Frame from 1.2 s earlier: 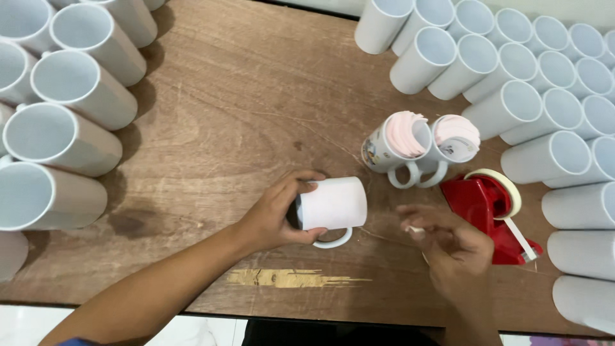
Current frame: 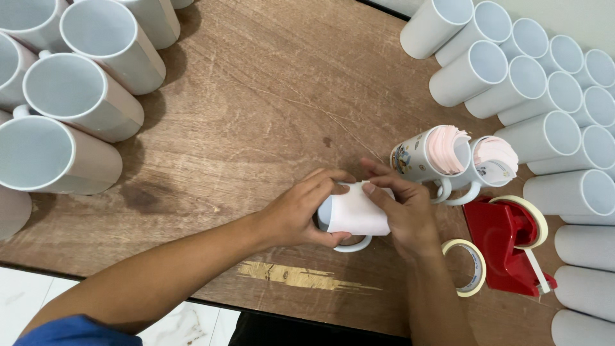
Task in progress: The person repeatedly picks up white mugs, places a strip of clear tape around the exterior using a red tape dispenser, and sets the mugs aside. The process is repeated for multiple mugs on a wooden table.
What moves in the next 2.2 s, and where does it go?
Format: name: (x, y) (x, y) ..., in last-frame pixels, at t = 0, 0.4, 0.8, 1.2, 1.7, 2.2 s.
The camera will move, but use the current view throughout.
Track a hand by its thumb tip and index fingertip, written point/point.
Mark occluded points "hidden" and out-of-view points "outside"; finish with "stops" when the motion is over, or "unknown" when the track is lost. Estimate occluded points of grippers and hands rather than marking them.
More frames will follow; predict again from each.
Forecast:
white mug wrapped in paper: (354, 210) (356, 209) (355, 211) (358, 211) (365, 213) (369, 214)
right hand: (361, 187)/(363, 185) (356, 189)/(364, 169) (357, 184)/(373, 174) (356, 177)/(371, 162) (551, 270)/(560, 260) (549, 280)/(538, 272)

